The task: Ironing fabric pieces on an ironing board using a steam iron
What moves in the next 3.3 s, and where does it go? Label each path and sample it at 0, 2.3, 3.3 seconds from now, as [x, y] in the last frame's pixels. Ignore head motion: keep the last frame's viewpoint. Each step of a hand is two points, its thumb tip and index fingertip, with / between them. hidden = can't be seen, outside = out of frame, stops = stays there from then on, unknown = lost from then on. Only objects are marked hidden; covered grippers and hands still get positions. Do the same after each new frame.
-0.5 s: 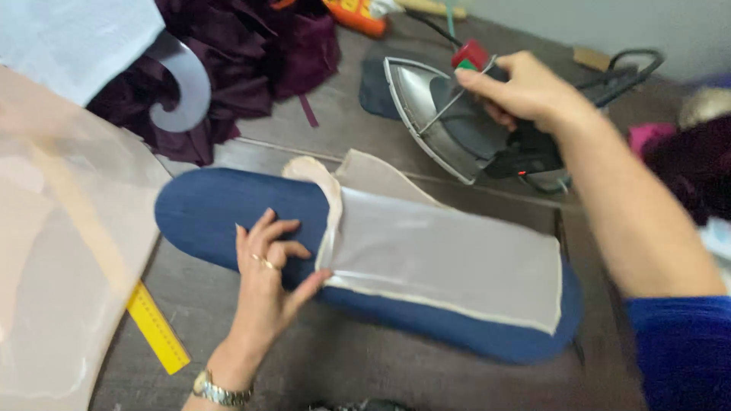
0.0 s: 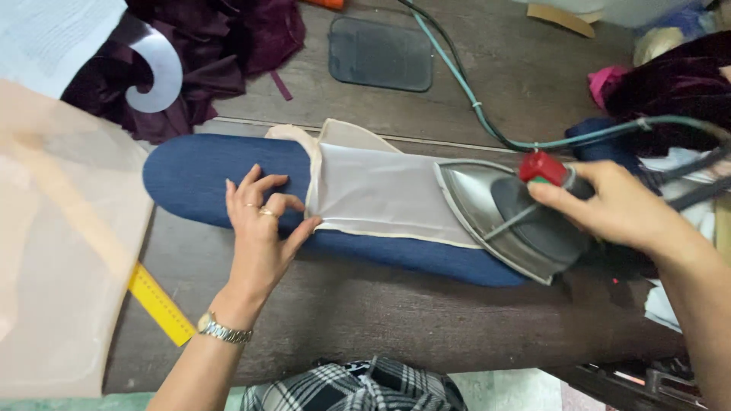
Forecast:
steam iron with black handle and red switch: [523, 219] [599, 184] [389, 57]
left hand: [317, 220]/[300, 211] [300, 217]/[302, 206] [250, 259]/[251, 267]
right hand: [532, 187]/[534, 200] [609, 117]/[637, 146] [444, 55]/[451, 59]

